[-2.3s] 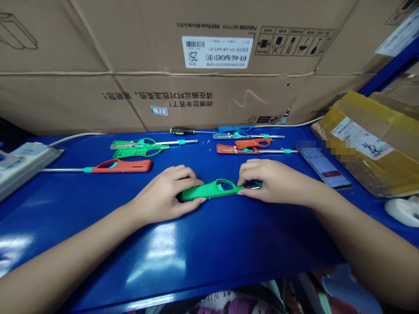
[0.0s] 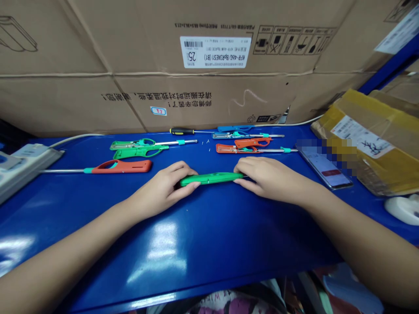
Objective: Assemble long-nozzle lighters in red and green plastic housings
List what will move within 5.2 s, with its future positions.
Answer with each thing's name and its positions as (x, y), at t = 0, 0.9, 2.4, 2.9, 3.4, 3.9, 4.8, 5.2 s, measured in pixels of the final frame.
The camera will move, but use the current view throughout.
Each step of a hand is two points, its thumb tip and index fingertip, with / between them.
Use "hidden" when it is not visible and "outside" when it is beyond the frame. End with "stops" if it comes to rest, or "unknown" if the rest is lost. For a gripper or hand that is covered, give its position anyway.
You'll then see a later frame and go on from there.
green long-nozzle lighter: (221, 178) (222, 178) (233, 185) (231, 184) (223, 172) (224, 176) (227, 178) (229, 171)
left hand: (199, 185)/(201, 179) (199, 192)/(204, 184) (209, 192)/(200, 199) (205, 197)/(210, 188) (194, 167)/(196, 168) (197, 164)/(203, 167) (202, 189)/(209, 177) (192, 186)/(204, 176)
right hand: (237, 180)/(240, 179) (235, 178)/(237, 176) (230, 192)/(236, 191) (230, 189)/(234, 186) (238, 172)/(231, 164) (226, 188)/(222, 167) (228, 186)/(221, 174) (242, 170)/(232, 159)

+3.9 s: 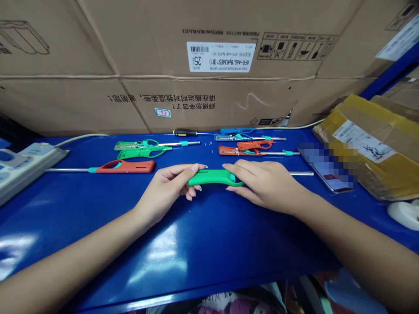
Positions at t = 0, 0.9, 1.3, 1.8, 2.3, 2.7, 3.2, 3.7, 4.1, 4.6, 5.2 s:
green long-nozzle lighter: (228, 178) (231, 180) (233, 172) (233, 177) (236, 184) (237, 192) (235, 198) (228, 190) (185, 156) (123, 127) (198, 197)
left hand: (201, 165)/(207, 168) (206, 190)/(213, 178) (197, 187)/(209, 177) (194, 195)/(206, 187) (203, 211)/(214, 197) (212, 220)/(223, 204) (209, 218)/(228, 204) (212, 211)/(216, 196) (160, 147)/(167, 160) (163, 166)/(148, 137) (220, 205)/(228, 197)
right hand: (229, 189)/(226, 168) (232, 187)/(224, 175) (245, 171)/(236, 161) (244, 172)/(239, 169) (243, 171)/(236, 168) (245, 175)/(235, 174) (243, 177)/(236, 178) (236, 182)/(226, 174) (234, 181)/(227, 166) (245, 166)/(242, 161) (221, 164)/(214, 155)

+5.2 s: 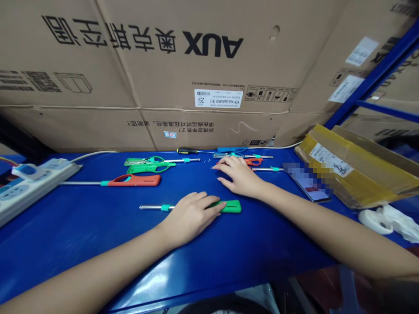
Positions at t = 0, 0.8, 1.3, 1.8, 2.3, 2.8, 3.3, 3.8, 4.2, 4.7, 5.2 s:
green long-nozzle lighter: (200, 207) (193, 205) (193, 205) (193, 205) (187, 204) stops
black and yellow screwdriver: (193, 151) (193, 151) (193, 151) (193, 151) (193, 151) (193, 151) (193, 151) (193, 151) (193, 151) (193, 151) (207, 155)
small silver screw: hidden hidden hidden (207, 161) (222, 180) (218, 189) (219, 194) (219, 195) stops
left hand: (219, 213)/(225, 206) (215, 209)/(221, 201) (215, 209)/(221, 201) (214, 209)/(220, 201) (212, 204)/(216, 196) stops
right hand: (219, 178)/(213, 170) (211, 165)/(210, 168) (209, 169)/(209, 163) (209, 161)/(209, 162) (222, 179)/(222, 180) (219, 191)/(221, 192) (221, 196)/(221, 197) (222, 199)/(221, 198) (224, 196)/(217, 189) (200, 155)/(196, 148) unknown

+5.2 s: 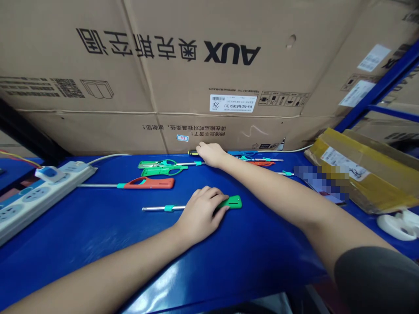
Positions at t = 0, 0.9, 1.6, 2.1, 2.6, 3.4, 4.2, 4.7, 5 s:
black and yellow screwdriver: (219, 158) (266, 169) (260, 178) (260, 178) (261, 177) (263, 173) (266, 172) stops

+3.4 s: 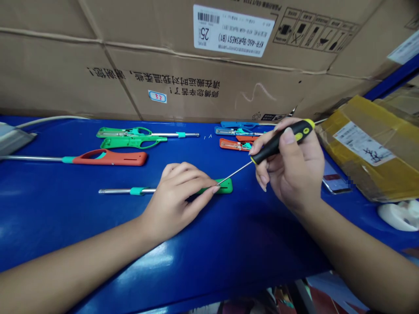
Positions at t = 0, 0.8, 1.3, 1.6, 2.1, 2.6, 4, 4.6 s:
black and yellow screwdriver: (266, 153) (271, 151) (273, 151) (273, 151) (271, 151) (278, 156) (273, 159) (272, 158)
small silver screw: (219, 184) (217, 184) (217, 183) (216, 183) (216, 182) (217, 184) (217, 187) (230, 183)
right hand: (288, 127)/(285, 130) (301, 123)/(293, 131) (301, 124)/(298, 131) (300, 125)/(298, 132) (295, 129)/(296, 132) (303, 137)/(312, 131) (299, 147)/(303, 138) (280, 149)/(289, 136)

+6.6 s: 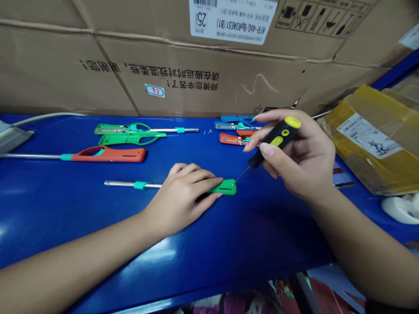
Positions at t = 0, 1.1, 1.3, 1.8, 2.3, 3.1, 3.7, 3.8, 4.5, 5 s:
black and yellow screwdriver: (261, 154) (268, 161) (265, 160) (267, 162) (269, 164) (274, 167) (268, 164) (268, 163) (272, 168) (273, 169)
small silver screw: (233, 185) (238, 187) (238, 187) (241, 190) (241, 191) stops
left hand: (220, 194)/(224, 183) (221, 197)/(227, 186) (221, 197)/(227, 186) (223, 200)/(229, 189) stops
right hand: (260, 148)/(262, 120) (270, 158)/(266, 136) (293, 151)/(264, 117) (290, 149)/(261, 127) (298, 153)/(261, 135) (265, 168)/(269, 148) (287, 162)/(267, 140) (293, 159)/(267, 136) (258, 171)/(266, 153) (260, 174)/(266, 158)

